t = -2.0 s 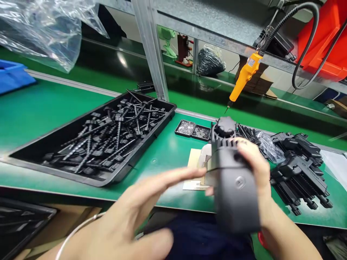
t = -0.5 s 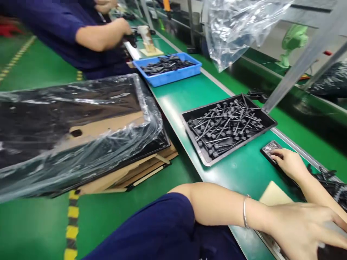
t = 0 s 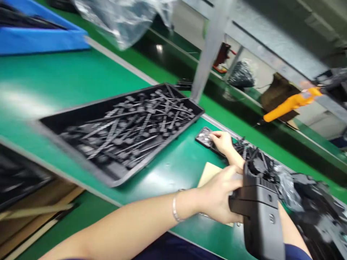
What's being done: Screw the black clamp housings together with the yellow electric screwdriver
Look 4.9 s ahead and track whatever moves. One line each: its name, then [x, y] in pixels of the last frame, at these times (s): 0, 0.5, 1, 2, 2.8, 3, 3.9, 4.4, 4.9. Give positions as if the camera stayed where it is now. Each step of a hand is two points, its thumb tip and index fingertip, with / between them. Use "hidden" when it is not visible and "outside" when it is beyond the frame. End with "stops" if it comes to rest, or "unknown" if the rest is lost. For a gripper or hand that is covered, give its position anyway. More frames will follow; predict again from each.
black clamp housing: [260, 211] [252, 207] [253, 211] [261, 213] [258, 214] [257, 213] [256, 210] [256, 215] [255, 214]
left hand: [246, 219]/[252, 194] [242, 210]/[254, 197] [244, 210]/[259, 194] [253, 224]/[255, 195] [242, 208]/[254, 198] [245, 208]/[255, 198] [246, 209]/[251, 198] [242, 210]/[256, 197] [242, 208]/[256, 195]
right hand: [209, 135]/[210, 136] [209, 128]/[211, 134] [284, 196]/[285, 205] [215, 145]/[217, 146] [291, 205]/[290, 205] [279, 208]/[276, 200] [260, 197]/[275, 200] [271, 197]/[279, 195] [270, 196]/[276, 191]

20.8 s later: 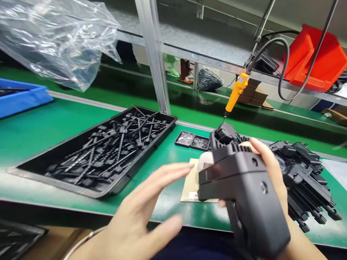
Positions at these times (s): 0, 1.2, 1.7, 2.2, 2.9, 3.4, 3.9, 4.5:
black clamp housing: [247, 189] [218, 175] [220, 171] [220, 173] stops
left hand: [182, 209]/[189, 175] [216, 183]/[216, 159] [216, 193]/[216, 167] [213, 189]/[218, 165] [214, 185]/[217, 167] [212, 187]/[218, 162] [215, 191]/[219, 166] [211, 185]/[217, 168]
right hand: [226, 197]/[250, 145] [217, 173]/[218, 153] [187, 136]/[189, 139] [182, 135]/[185, 137] [219, 157]/[211, 161] [215, 133]/[211, 136] unknown

